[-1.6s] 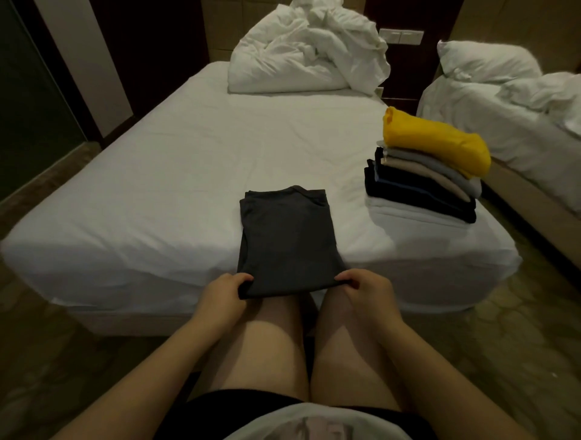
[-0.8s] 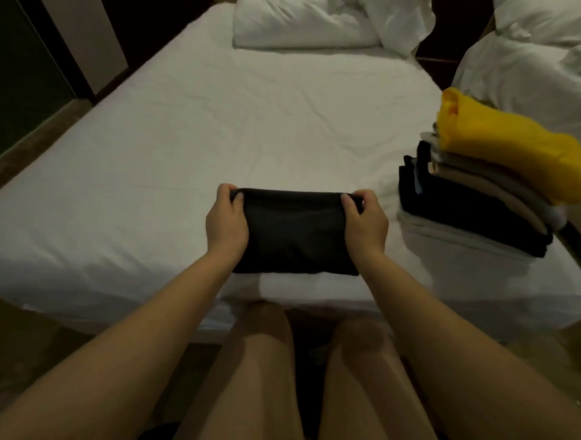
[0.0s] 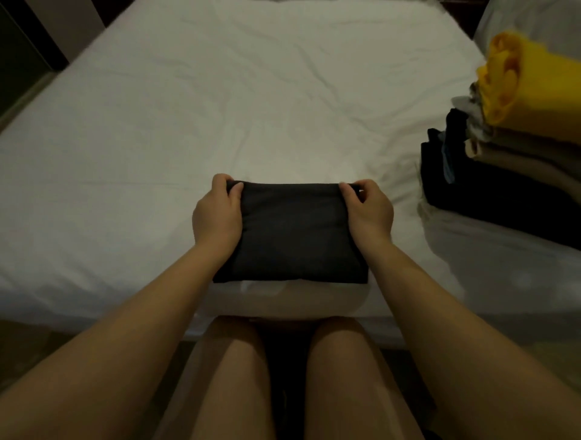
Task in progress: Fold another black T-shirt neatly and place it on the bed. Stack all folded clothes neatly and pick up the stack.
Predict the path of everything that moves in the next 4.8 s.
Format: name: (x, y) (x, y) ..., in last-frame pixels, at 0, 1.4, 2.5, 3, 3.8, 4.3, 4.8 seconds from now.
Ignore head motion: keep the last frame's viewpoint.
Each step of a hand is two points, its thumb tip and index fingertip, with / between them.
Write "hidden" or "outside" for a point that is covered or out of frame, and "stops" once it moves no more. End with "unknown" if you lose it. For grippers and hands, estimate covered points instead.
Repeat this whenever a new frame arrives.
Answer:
black T-shirt: (293, 232) (303, 261) outside outside (572, 89) (568, 90) outside
left hand: (236, 181)/(230, 182) (261, 241)/(224, 202) (574, 66)/(542, 16) outside (579, 97)/(552, 88) outside/(556, 83) outside/(570, 27)
right hand: (345, 180)/(348, 187) (350, 249)/(357, 203) outside outside outside/(559, 74) outside/(550, 84) (580, 70)/(551, 74)

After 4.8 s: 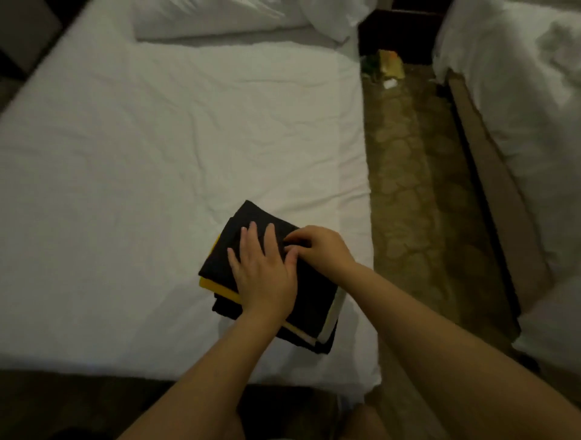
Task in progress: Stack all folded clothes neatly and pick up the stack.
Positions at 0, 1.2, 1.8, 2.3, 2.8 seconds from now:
black T-shirt: (272, 268) (252, 291) (227, 328) (216, 327) (210, 322)
stack of folded clothes: (274, 290) (280, 295) (266, 308) (255, 308) (252, 305)
left hand: (294, 245)/(267, 221) (286, 267)/(255, 253) (260, 302)/(233, 286) (247, 302)/(222, 286) (242, 298)/(218, 283)
right hand: (286, 244)/(282, 234) (289, 251)/(286, 235) (267, 268)/(268, 264) (267, 279)/(254, 278) (256, 251)/(264, 274)

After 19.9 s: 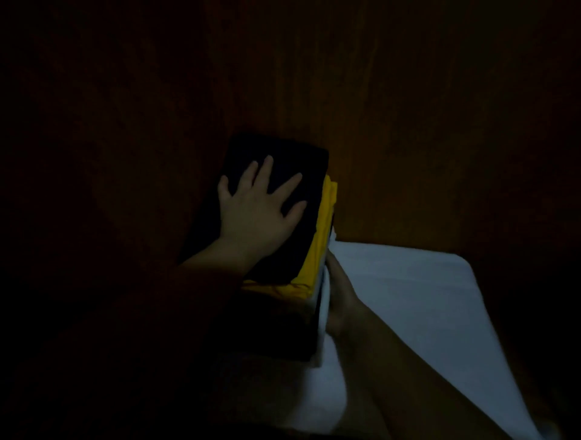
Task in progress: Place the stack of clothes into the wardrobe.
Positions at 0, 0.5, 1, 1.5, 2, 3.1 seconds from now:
black T-shirt: (268, 209) (265, 205) (267, 215) (265, 216) (274, 224) (279, 208)
stack of folded clothes: (277, 268) (277, 265) (271, 274) (265, 265) (274, 287) (273, 271)
left hand: (301, 201)/(297, 169) (302, 193)/(292, 162) (310, 216)/(292, 176) (312, 254)/(298, 210) (271, 184)/(264, 148) (268, 212)/(259, 153)

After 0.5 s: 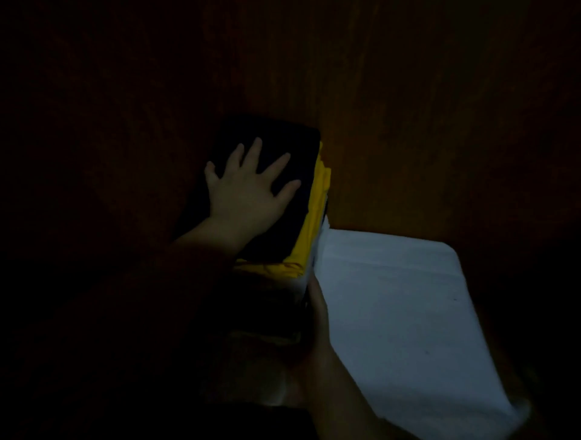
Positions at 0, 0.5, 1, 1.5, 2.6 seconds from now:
black T-shirt: (259, 191) (261, 201) (259, 201) (267, 209) (273, 193)
stack of folded clothes: (271, 249) (264, 259) (259, 250) (267, 271) (267, 255)
left hand: (296, 179)/(286, 147) (304, 201)/(286, 162) (305, 239)/(291, 195) (265, 170)/(257, 132) (262, 197)/(253, 137)

